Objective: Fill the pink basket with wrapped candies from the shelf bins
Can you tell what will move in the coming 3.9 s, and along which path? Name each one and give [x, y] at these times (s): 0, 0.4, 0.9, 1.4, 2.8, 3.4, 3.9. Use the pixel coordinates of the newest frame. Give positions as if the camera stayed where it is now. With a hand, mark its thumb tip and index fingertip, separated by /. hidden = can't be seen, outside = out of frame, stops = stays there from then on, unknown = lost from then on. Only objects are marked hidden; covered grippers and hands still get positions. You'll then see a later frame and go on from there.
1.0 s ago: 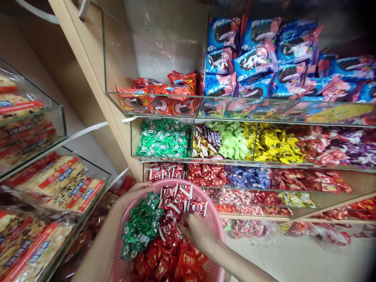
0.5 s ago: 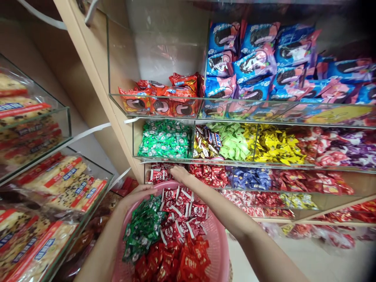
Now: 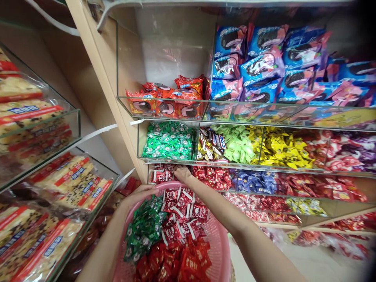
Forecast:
red and white candy packet: hidden hidden [181, 181] [169, 193] [172, 210] [173, 208] hidden
right hand: [175, 178]/[176, 175] [179, 172]/[179, 173] [179, 177]/[177, 181] [177, 193]/[180, 198] [180, 202]/[184, 212] [178, 199]/[182, 204] [171, 180]/[169, 181]

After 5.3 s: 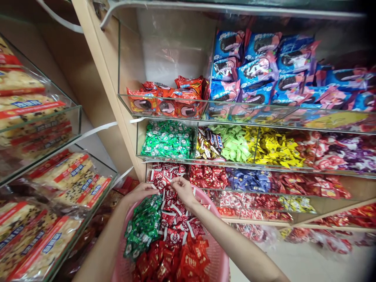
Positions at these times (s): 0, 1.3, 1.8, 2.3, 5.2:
red and white candy packet: [161, 183] [159, 186] [171, 187] [165, 203] hidden
left hand: [160, 191]/[159, 195] [158, 192]/[154, 197] [156, 185]/[156, 195] unknown
right hand: [170, 183]/[172, 182] [158, 190]/[160, 190] [168, 195]/[168, 181] [162, 210]/[159, 201] [167, 181]/[167, 183]

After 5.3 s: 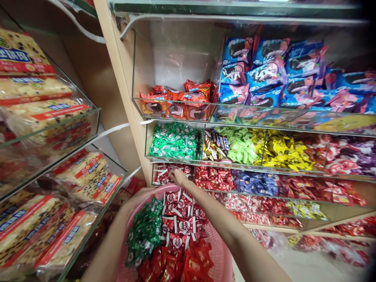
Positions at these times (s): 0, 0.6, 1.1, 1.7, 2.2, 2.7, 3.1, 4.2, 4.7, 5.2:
red and white candy packet: [170, 176] [171, 191] [168, 198] [168, 193] [175, 185] [190, 190] [188, 194] hidden hidden hidden
red and white candy packet: hidden hidden hidden hidden hidden hidden hidden hidden [187, 172] [171, 192]
left hand: [160, 192]/[160, 198] [162, 188]/[165, 190] [164, 193]/[159, 197] [164, 188]/[163, 193] unknown
right hand: [171, 177]/[171, 180] [176, 183]/[178, 187] [173, 189]/[176, 193] [173, 188]/[176, 191] [180, 185]/[184, 187] [185, 180]/[185, 183] [182, 197]/[181, 191] [189, 177]/[187, 177] [186, 174]/[185, 177] [173, 189]/[177, 191]

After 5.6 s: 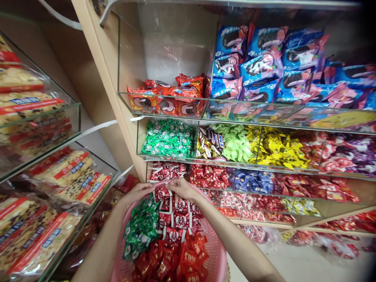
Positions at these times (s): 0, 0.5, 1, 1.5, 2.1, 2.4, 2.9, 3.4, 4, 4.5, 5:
red and white candy packet: [162, 192] [163, 190] [161, 190] [163, 190] [163, 188] [164, 184] [174, 178] [174, 182] [169, 189] [166, 192] [165, 196]
right hand: [164, 187]/[169, 191] [166, 181]/[172, 185] [171, 191]/[164, 186] [169, 186]/[175, 194] [168, 184]/[178, 190] [169, 184]/[175, 189] [177, 171]/[178, 175] [170, 179]/[176, 181] [163, 188]/[169, 187] [162, 192]/[166, 192] [163, 191]/[166, 192]

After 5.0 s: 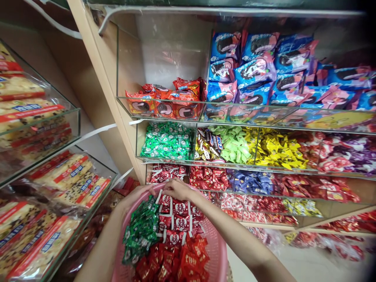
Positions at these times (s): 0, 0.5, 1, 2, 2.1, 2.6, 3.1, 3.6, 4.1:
red and white candy packet: hidden hidden [164, 173] [162, 179] [160, 181] [161, 185] [162, 186] [170, 183] [175, 190]
right hand: [162, 193]/[165, 195] [168, 189]/[169, 191] [164, 175]/[160, 173] [167, 178]/[171, 180] [166, 181]/[170, 183] [167, 184]/[170, 187] [169, 185]/[173, 187] [177, 182]/[180, 184] [178, 185]/[182, 186]

